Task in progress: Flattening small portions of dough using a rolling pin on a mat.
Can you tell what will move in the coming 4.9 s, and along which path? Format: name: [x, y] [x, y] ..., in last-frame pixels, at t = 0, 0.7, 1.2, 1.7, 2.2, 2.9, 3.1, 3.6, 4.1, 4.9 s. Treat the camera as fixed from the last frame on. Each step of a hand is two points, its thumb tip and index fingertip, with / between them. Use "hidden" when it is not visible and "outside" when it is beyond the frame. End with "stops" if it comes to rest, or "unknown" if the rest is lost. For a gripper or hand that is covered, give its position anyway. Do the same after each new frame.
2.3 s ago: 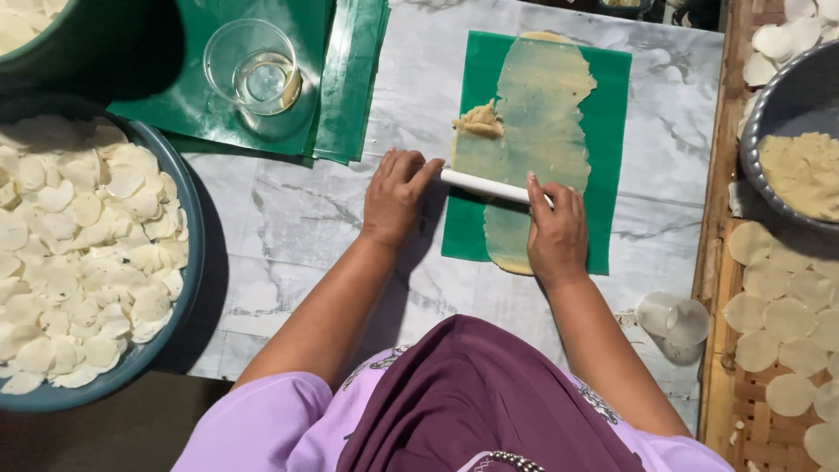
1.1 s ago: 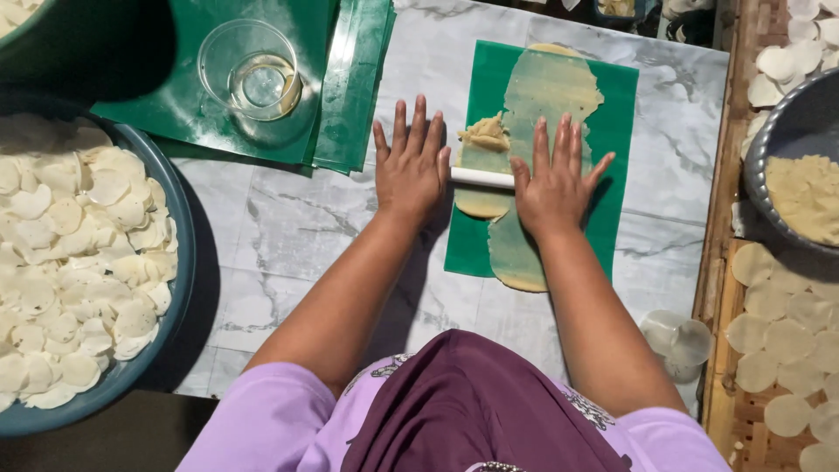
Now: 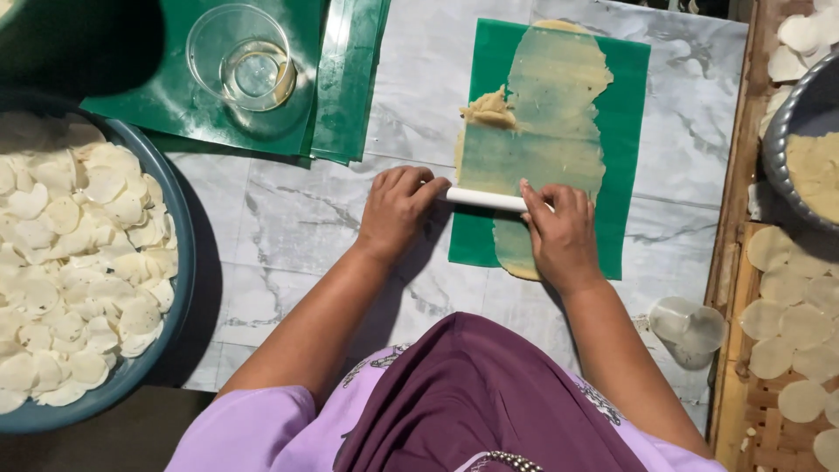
white rolling pin: [490, 201] [495, 177] [489, 198] [496, 172] [496, 205] [489, 249] [487, 249] [500, 151] [502, 147] [512, 90]
left hand: [438, 196]/[447, 183] [448, 133]/[440, 87] [443, 180]/[437, 140] [448, 131]/[436, 79] [447, 187]/[433, 147] [448, 250]/[440, 211] [420, 242]/[432, 228] [460, 105]/[446, 67] [466, 123]/[436, 71] [463, 96]/[477, 70]
right hand: [521, 217]/[521, 188] [525, 130]/[553, 93] [516, 192]/[548, 152] [525, 125]/[554, 82] [535, 190]/[556, 154] [519, 255]/[533, 215] [530, 269]/[525, 246] [521, 133]/[559, 94] [509, 144]/[538, 98] [534, 109]/[539, 71]

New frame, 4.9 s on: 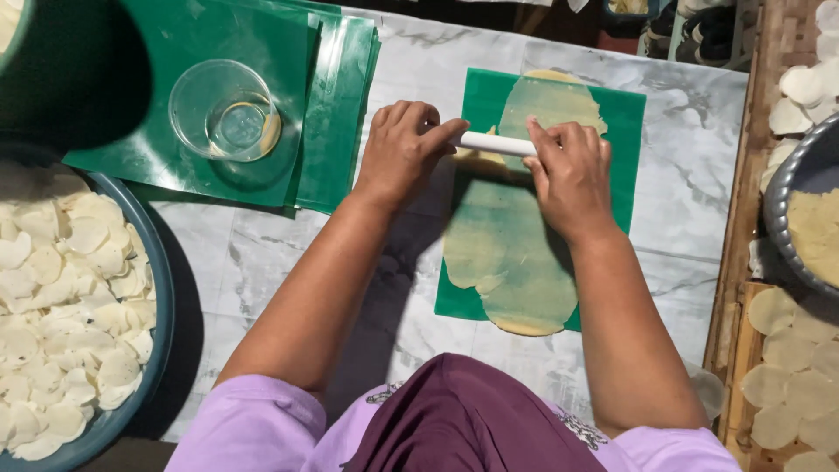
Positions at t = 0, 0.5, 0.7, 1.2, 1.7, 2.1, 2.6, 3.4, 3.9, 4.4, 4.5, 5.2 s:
white rolling pin: [501, 144] [498, 158] [501, 169] [494, 157] [492, 150] [488, 164] [488, 182] [486, 192] [481, 224] [483, 241] [480, 257] [486, 211]
left hand: [451, 149]/[464, 125] [458, 145]/[458, 108] [452, 155]/[452, 118] [448, 137]/[442, 92] [446, 117]/[440, 78] [437, 124]/[428, 84] [433, 165]/[424, 123] [431, 163]/[414, 128] [429, 183]/[417, 139] [432, 214]/[417, 171] [429, 251]/[419, 215] [432, 156]/[419, 112]
right hand: [524, 162]/[529, 125] [500, 160]/[535, 114] [498, 184]/[535, 137] [503, 158]/[541, 114] [529, 166]/[519, 137] [522, 158]/[554, 127] [513, 189]/[548, 151] [531, 178]/[555, 146] [508, 200]/[531, 160] [510, 233]/[541, 197] [505, 274]/[531, 233] [517, 166]/[547, 129]

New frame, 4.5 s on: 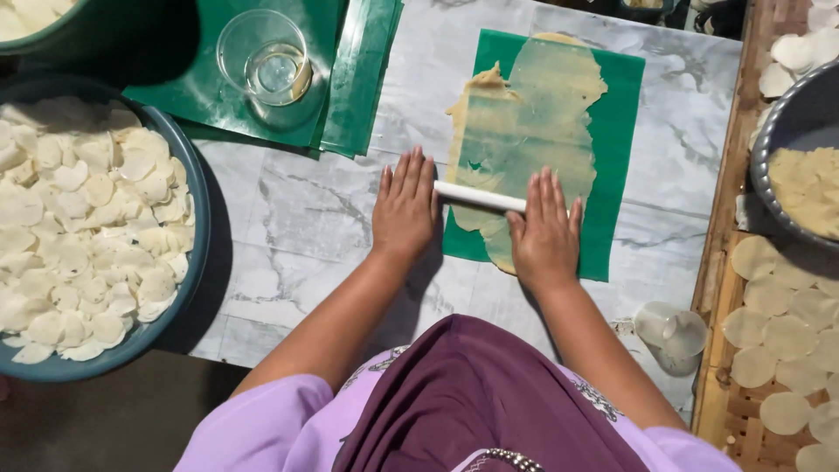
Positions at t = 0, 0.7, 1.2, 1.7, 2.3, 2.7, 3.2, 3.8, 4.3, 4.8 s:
white rolling pin: [485, 198] [492, 158] [483, 171] [476, 194] [476, 219] [474, 252] [488, 222] [507, 75] [500, 72] [505, 89]
left hand: [438, 192]/[430, 158] [445, 105]/[434, 64] [440, 135]/[433, 96] [430, 184]/[428, 147] [435, 186]/[427, 146] [409, 252]/[420, 222] [424, 208]/[434, 198] [451, 62]/[466, 50] [447, 67]/[461, 54] [456, 90]/[459, 56]
right hand: [508, 214]/[533, 177] [522, 113]/[551, 80] [507, 150]/[533, 115] [497, 202]/[520, 164] [503, 205]/[520, 168] [508, 275]/[511, 241] [536, 252]/[524, 214] [537, 97]/[539, 67] [523, 96]/[528, 62] [507, 120]/[533, 76]

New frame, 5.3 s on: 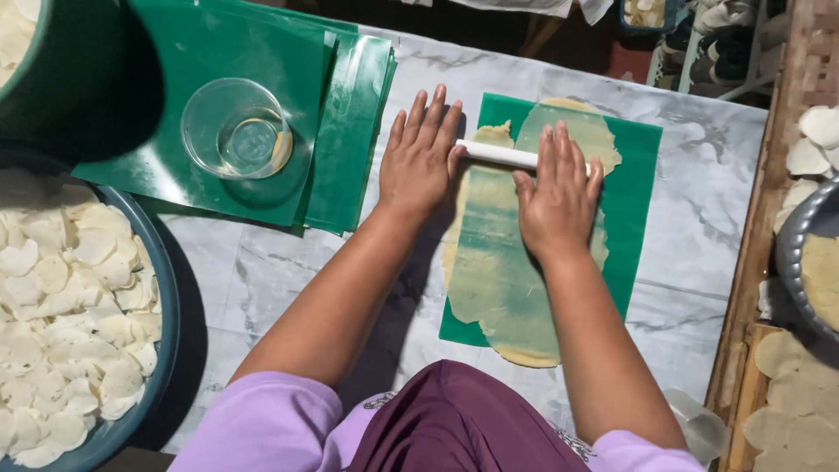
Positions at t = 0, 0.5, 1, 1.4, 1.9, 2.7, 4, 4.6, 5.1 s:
white rolling pin: [511, 157] [508, 132] [516, 152] [512, 106] [506, 153] [513, 97] [517, 118] [515, 92] [513, 244]
left hand: [462, 146]/[457, 103] [466, 95]/[457, 55] [462, 138]/[458, 96] [468, 55]/[458, 21] [459, 143]/[454, 98] [464, 104]/[460, 84] [452, 105]/[447, 69] [487, 112]/[462, 77] [464, 242]/[468, 221]
right hand: [518, 170]/[548, 130] [517, 113]/[556, 80] [511, 162]/[558, 121] [532, 56]/[570, 22] [524, 159]/[562, 114] [551, 109]/[547, 94] [525, 122]/[549, 80] [555, 114]/[545, 90] [550, 261]/[544, 237]

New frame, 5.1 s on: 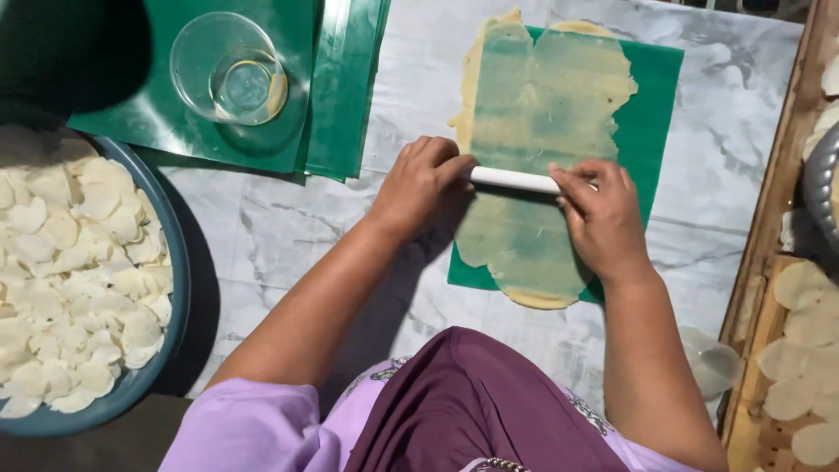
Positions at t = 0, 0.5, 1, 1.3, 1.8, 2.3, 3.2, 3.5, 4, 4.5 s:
white rolling pin: [519, 181] [511, 212] [511, 236] [503, 245] [504, 280] [498, 329] [479, 330] [479, 330] [479, 330] [478, 341]
small scrap of dough: hidden hidden hidden hidden hidden [536, 318] [587, 335] [494, 318] [479, 321] [462, 325]
left hand: [469, 186]/[472, 164] [464, 175]/[457, 126] [455, 185]/[441, 137] [450, 217]/[446, 168] [448, 281]/[445, 241] [437, 322]/[447, 306] [523, 351]/[539, 314] [450, 293]/[464, 278] [439, 297]/[457, 271] [437, 294]/[454, 270]
right hand: [559, 202]/[552, 176] [539, 193]/[559, 151] [565, 200]/[598, 162] [542, 225]/[562, 184] [528, 299]/[548, 259] [554, 351]/[554, 335] [600, 337]/[597, 326] [511, 304]/[495, 294] [466, 286]/[470, 284] [493, 362]/[491, 341]

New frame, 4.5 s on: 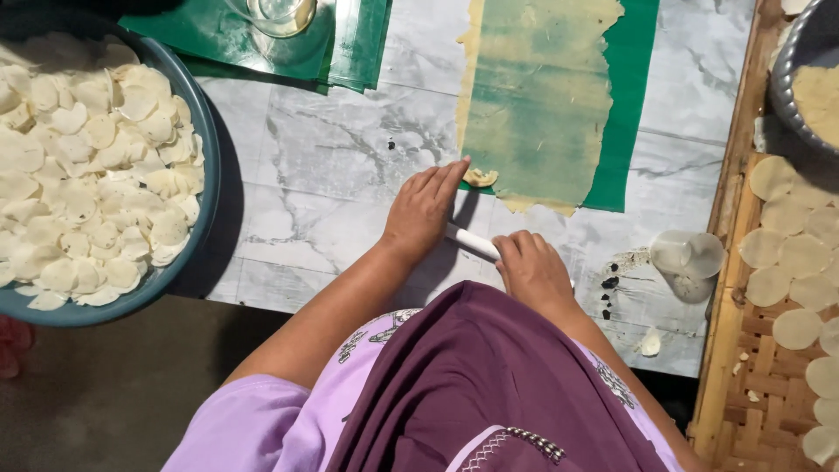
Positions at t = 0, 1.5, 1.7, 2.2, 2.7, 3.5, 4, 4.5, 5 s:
white rolling pin: [485, 248] [499, 183] [494, 202] [506, 177] [504, 148] [499, 197] [499, 210] [527, 111] [538, 33]
left hand: [448, 193]/[465, 162] [456, 162]/[452, 123] [428, 201]/[442, 167] [456, 168]/[454, 137] [461, 118]/[456, 82] [449, 193]/[437, 148] [442, 210]/[447, 195] [477, 110]/[467, 68] outside
right hand: [499, 266]/[497, 243] [488, 174]/[519, 132] [492, 219]/[512, 178] [512, 196]/[539, 156] [522, 124]/[548, 83] [522, 196]/[540, 157] [548, 225]/[539, 205] [523, 133]/[569, 88] outside

